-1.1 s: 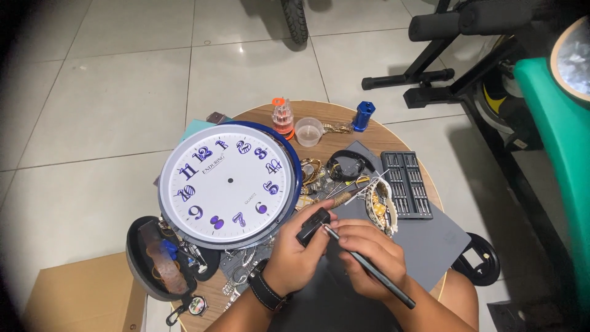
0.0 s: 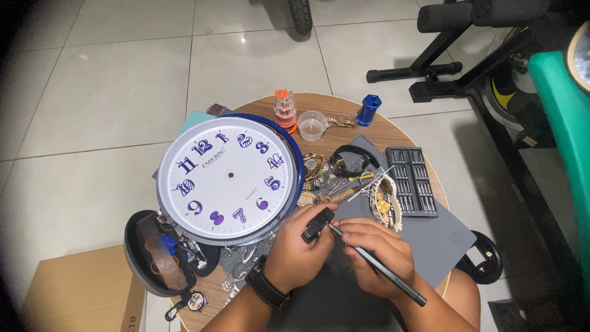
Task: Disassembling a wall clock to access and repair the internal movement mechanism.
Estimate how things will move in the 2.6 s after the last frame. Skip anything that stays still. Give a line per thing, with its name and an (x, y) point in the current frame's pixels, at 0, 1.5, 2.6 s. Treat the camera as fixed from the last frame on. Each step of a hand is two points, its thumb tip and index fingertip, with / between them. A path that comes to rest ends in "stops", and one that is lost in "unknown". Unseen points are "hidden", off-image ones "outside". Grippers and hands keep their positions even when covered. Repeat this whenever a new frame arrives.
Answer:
dark gray precision screwdriver: (377, 265) (392, 271) (393, 277)
left hand: (327, 226)/(335, 206) (328, 239)/(339, 219) (331, 233)/(337, 214)
right hand: (349, 251)/(344, 238) (360, 256)/(346, 245) (364, 264)/(351, 250)

